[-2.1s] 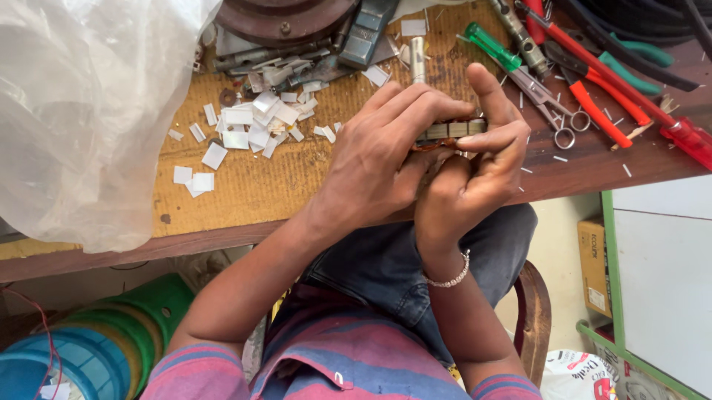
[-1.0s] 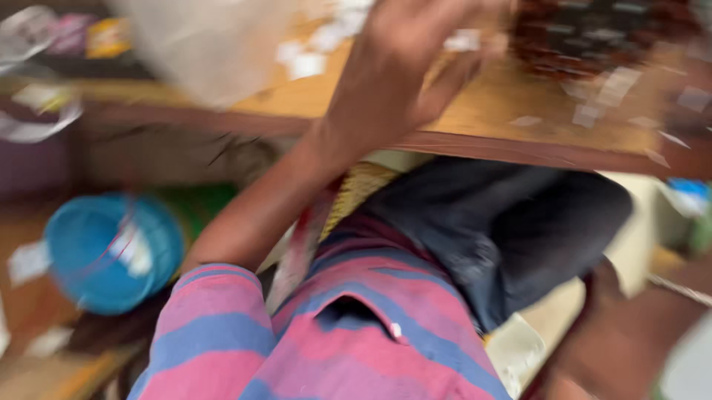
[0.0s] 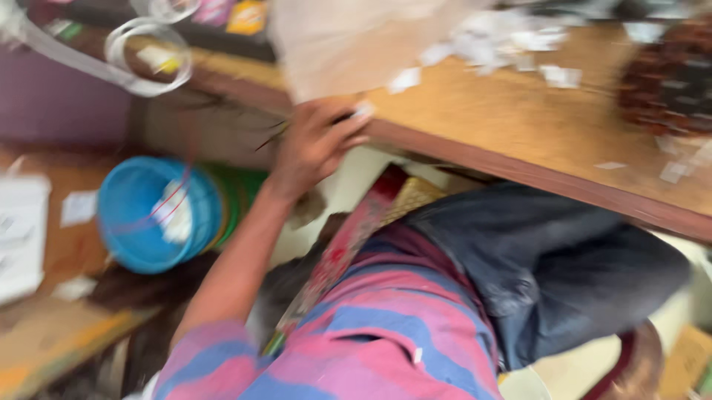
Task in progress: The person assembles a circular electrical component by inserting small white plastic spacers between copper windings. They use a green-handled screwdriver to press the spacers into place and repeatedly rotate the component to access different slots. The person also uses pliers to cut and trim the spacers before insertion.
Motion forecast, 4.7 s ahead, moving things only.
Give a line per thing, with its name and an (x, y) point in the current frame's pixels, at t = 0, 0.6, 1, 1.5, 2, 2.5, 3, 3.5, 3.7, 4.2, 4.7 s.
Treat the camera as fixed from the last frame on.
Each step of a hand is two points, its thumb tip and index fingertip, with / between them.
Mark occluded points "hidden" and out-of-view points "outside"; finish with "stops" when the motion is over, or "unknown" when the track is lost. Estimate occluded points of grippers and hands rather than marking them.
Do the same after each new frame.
steel scissors: hidden outside (643, 268) (633, 266) (659, 266) (688, 267) (665, 262) (682, 262) (661, 268) outside outside
small white plastic spacer: (363, 110) (370, 127) (683, 227) (674, 223) (684, 194) (683, 214) (699, 217) (707, 215) (686, 217) (638, 273) (642, 248)
left hand: (354, 143)/(360, 119) (358, 133)/(371, 118) (664, 216)/(684, 208) (672, 212)/(677, 204) (675, 186)/(678, 182) (680, 207)/(687, 195) (694, 207)/(696, 197) (702, 206)/(699, 196) (694, 203)/(684, 195) (624, 256)/(624, 253) (629, 250)/(630, 243)

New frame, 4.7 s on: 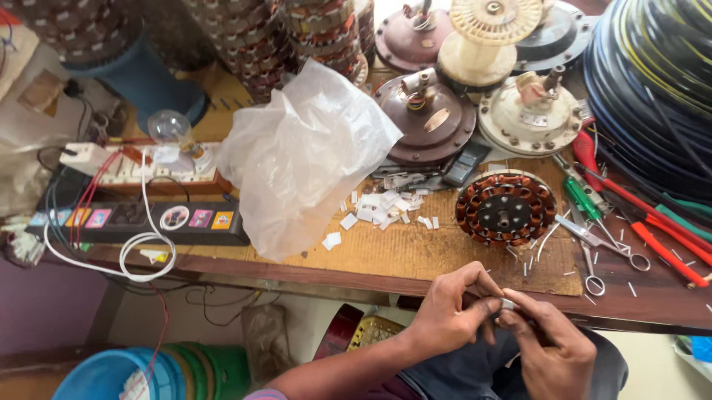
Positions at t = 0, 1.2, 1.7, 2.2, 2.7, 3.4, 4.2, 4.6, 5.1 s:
small white plastic spacer: (507, 304) (484, 312) (487, 291) (504, 301) (487, 306) (480, 313) (469, 297) (469, 297) (455, 324)
left hand: (496, 306)/(493, 301) (481, 305)/(481, 306) (483, 296)/(484, 285) (493, 302)/(499, 294) (479, 310)/(479, 298) (470, 310)/(474, 307) (469, 301)/(460, 299) (460, 294)/(457, 284) (448, 341)/(455, 314)
right hand: (505, 318)/(510, 294) (492, 313)/(499, 304) (495, 284)/(498, 283) (510, 307)/(526, 286) (491, 305)/(498, 298) (478, 318)/(491, 313) (474, 297)/(474, 290) (467, 297)/(476, 290) (461, 321)/(459, 319)

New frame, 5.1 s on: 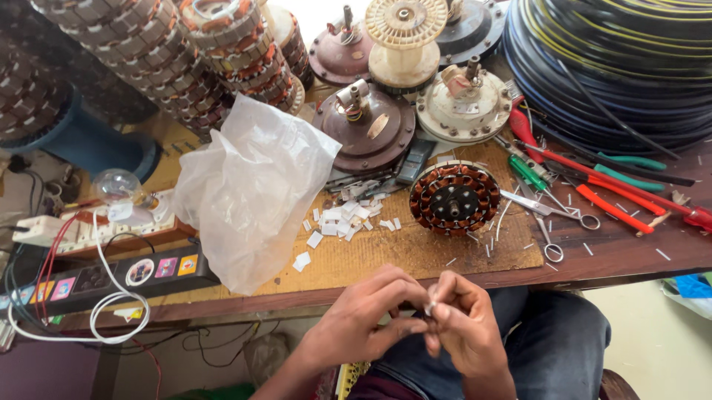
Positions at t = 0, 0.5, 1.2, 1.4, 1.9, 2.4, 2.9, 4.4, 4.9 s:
copper-wound circular stator with shaft: (455, 198) (455, 198) (455, 198) (451, 197) (455, 213) (451, 216) (443, 217) (459, 228) (455, 237)
small white plastic spacer: (429, 309) (429, 317) (503, 369) (505, 321) (475, 215) (469, 216) (457, 222) (458, 229) (459, 243)
left hand: (422, 327)/(422, 300) (424, 323)/(421, 308) (451, 210)/(431, 164) (455, 189)/(446, 166) (460, 227)/(455, 199) (461, 228)/(468, 197) (450, 226)/(454, 184) (458, 239)/(459, 214) (451, 255)/(458, 224)
right hand: (437, 305)/(436, 303) (435, 314)/(433, 317) (511, 353)/(507, 357) (504, 315)/(510, 313) (479, 214)/(486, 215) (479, 217)/(480, 215) (471, 221)/(470, 220) (463, 229)/(457, 225) (452, 243)/(467, 220)

